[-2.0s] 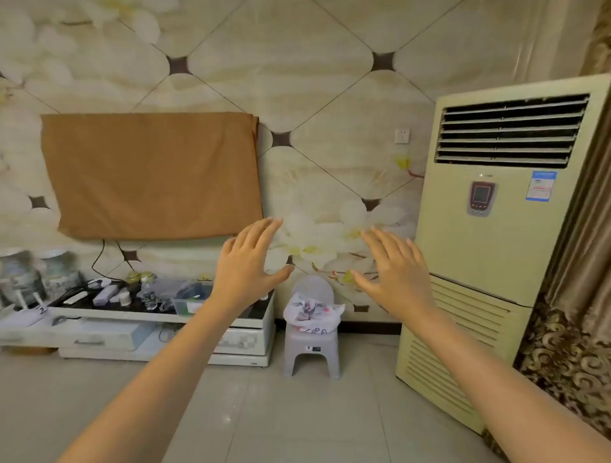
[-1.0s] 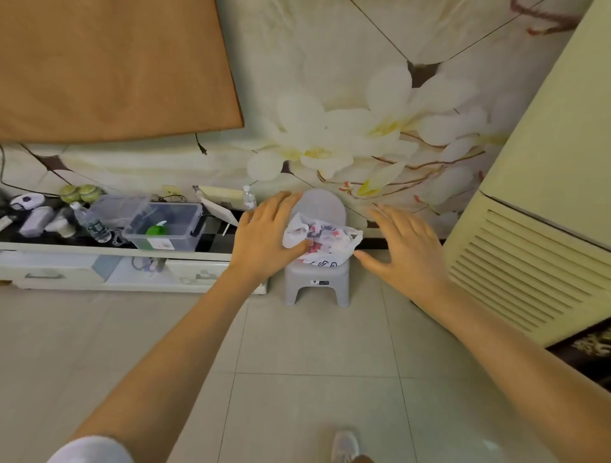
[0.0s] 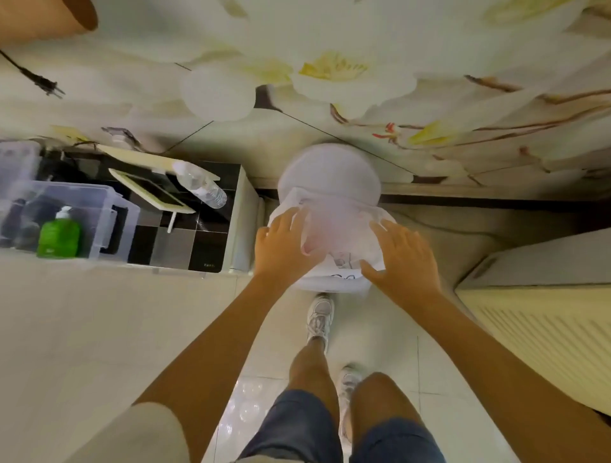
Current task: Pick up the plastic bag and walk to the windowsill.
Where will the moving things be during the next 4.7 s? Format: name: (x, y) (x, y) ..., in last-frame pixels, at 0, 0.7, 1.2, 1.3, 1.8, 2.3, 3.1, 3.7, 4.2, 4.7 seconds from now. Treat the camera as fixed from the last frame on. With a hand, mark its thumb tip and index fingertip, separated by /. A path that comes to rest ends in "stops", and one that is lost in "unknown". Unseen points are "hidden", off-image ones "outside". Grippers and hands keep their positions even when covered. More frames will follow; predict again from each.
white printed plastic bag: (332, 239) (332, 239) (331, 236) (333, 237) (350, 221) (411, 182) outside outside outside hidden
left hand: (328, 245)/(305, 205) (316, 236)/(305, 211) (314, 239)/(309, 212) (318, 231)/(306, 210) (323, 193)/(319, 162) (379, 120)/(415, 23) unknown
right hand: (361, 263)/(375, 226) (375, 245)/(386, 216) (381, 243)/(391, 214) (382, 240)/(398, 224) (399, 206)/(411, 177) (520, 181)/(557, 109) unknown

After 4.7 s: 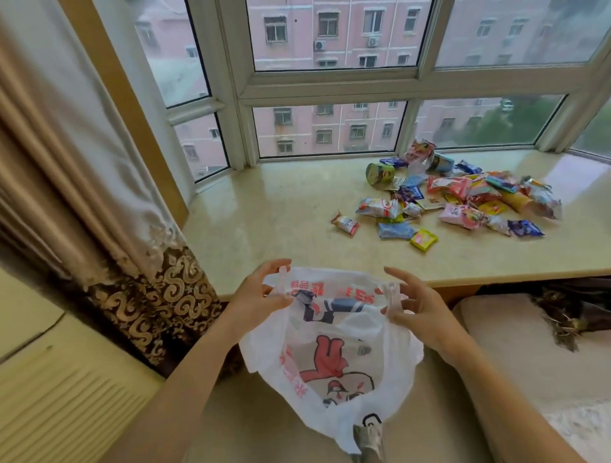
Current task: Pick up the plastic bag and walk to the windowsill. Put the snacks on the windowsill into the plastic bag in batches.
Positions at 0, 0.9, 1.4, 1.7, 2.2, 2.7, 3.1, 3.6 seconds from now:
white printed plastic bag: (334, 351) (291, 194) (273, 188) (274, 194) (282, 193) stops
left hand: (293, 295)/(293, 261) (265, 165)/(258, 149) (246, 174)/(240, 158) (246, 179)/(234, 167) (281, 173)/(278, 162) (342, 227)/(342, 211) (341, 231)/(356, 219) (340, 220)/(353, 218)
right hand: (382, 313)/(383, 267) (310, 157)/(306, 146) (292, 155)/(289, 149) (297, 167)/(293, 156) (320, 166)/(318, 158) (361, 223)/(356, 209) (376, 223)/(368, 203) (377, 219)/(368, 208)

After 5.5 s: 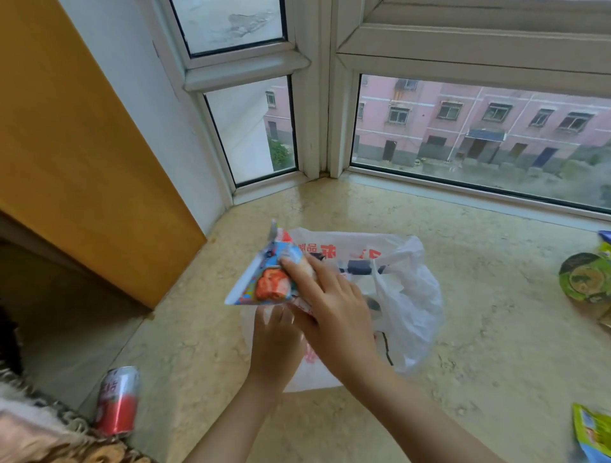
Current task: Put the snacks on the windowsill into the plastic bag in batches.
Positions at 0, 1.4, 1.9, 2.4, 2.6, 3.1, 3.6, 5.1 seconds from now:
blue and white chip bag: (275, 275) (361, 298) stops
light blue spouted pouch: outside outside outside outside outside outside outside (335, 269)
small olive-yellow snack packet: outside outside outside outside outside outside outside (315, 288)
yellow Nabati wafer packet: outside outside outside outside outside outside outside (346, 301)
left hand: (296, 346)/(295, 317) (567, 439)/(575, 398) outside/(604, 437) outside outside outside outside (322, 309)/(313, 276)
right hand: (290, 306)/(284, 256) (610, 454)/outside outside outside outside outside outside (336, 337)/(347, 282)

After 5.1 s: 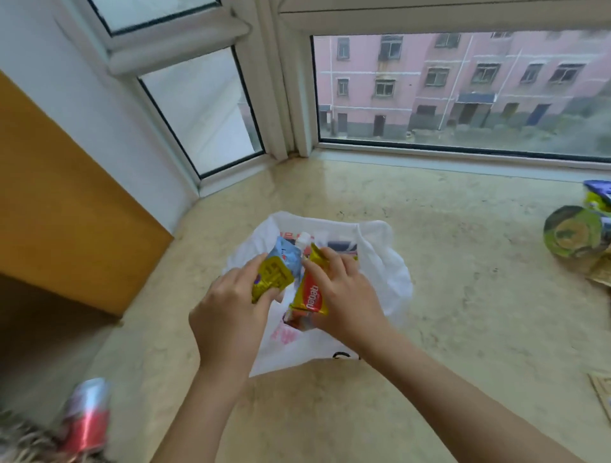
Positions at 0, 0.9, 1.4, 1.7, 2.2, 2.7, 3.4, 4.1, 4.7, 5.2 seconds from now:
light blue spouted pouch: (286, 254) (368, 336) stops
small olive-yellow snack packet: (272, 276) (374, 348) stops
yellow Nabati wafer packet: (311, 286) (321, 309) (326, 321) stops
flat beige snack packet with brown back: (602, 393) (602, 393) (602, 393) outside outside outside outside outside outside outside
left hand: (278, 298)/(263, 264) (371, 314)/(356, 267) (491, 327)/(485, 284) (602, 393)/(609, 345) outside outside outside outside outside outside
right hand: (299, 326)/(308, 265) (394, 348)/(397, 281) (486, 348)/(506, 304) outside outside outside outside outside outside outside

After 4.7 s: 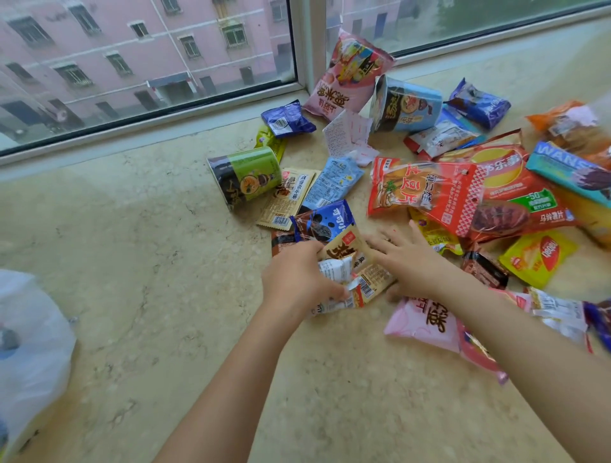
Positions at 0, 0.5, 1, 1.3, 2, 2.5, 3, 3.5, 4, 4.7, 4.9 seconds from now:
crinkled white snack packet with red edges: (336, 282) (278, 311) (137, 359) outside outside outside stops
flat beige snack packet with brown back: (344, 248) (284, 283) (148, 318) outside outside outside stops
flat beige snack packet: (377, 272) (372, 276) (282, 282) (66, 349) outside outside stops
small yellow candy packet: (316, 290) (316, 290) (316, 290) (316, 290) (316, 290) (316, 290) (316, 290) (316, 290) (316, 290) (340, 287) (341, 285)
left hand: (351, 289)/(326, 266) (290, 321)/(265, 296) (148, 370)/(126, 338) outside outside outside outside outside (103, 389)/(100, 341) (333, 322)/(326, 281) (335, 307)/(330, 271)
right hand: (384, 294)/(353, 232) (384, 285)/(353, 258) (281, 297)/(246, 291) (22, 385)/outside outside outside outside outside (162, 390)/(169, 339) (367, 313)/(366, 278) (358, 281)/(349, 246)

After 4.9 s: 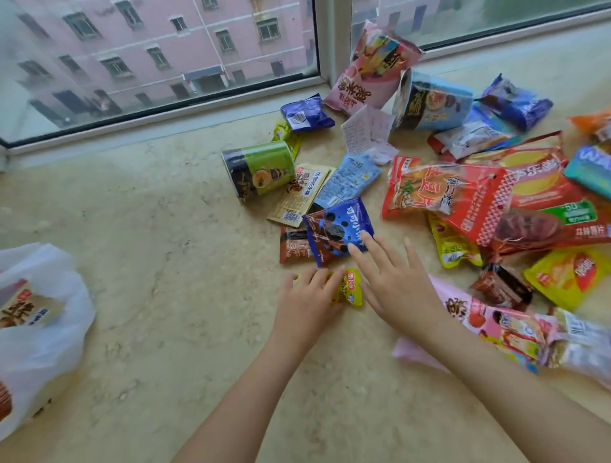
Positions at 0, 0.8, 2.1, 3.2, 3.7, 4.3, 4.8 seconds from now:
small yellow candy packet: (347, 287) (312, 242) (47, 322) (10, 375) (10, 375) hidden hidden
small brown snack packet: (295, 244) hidden (12, 315) outside outside hidden hidden
dark blue cookie packet: (338, 230) (365, 240) (114, 346) outside outside hidden hidden
pink corn snack bag: (480, 327) (480, 327) (480, 327) (480, 327) (480, 327) (480, 327) (471, 341)
left hand: (340, 309)/(337, 272) (315, 258)/(305, 229) (38, 355)/(3, 311) outside (31, 383)/outside (323, 346)/(316, 271) (480, 388)/(454, 301)
right hand: (365, 284)/(359, 248) (380, 269)/(361, 221) (156, 361)/(120, 320) outside (90, 350)/(63, 301) (418, 323)/(422, 276) (501, 336)/(508, 300)

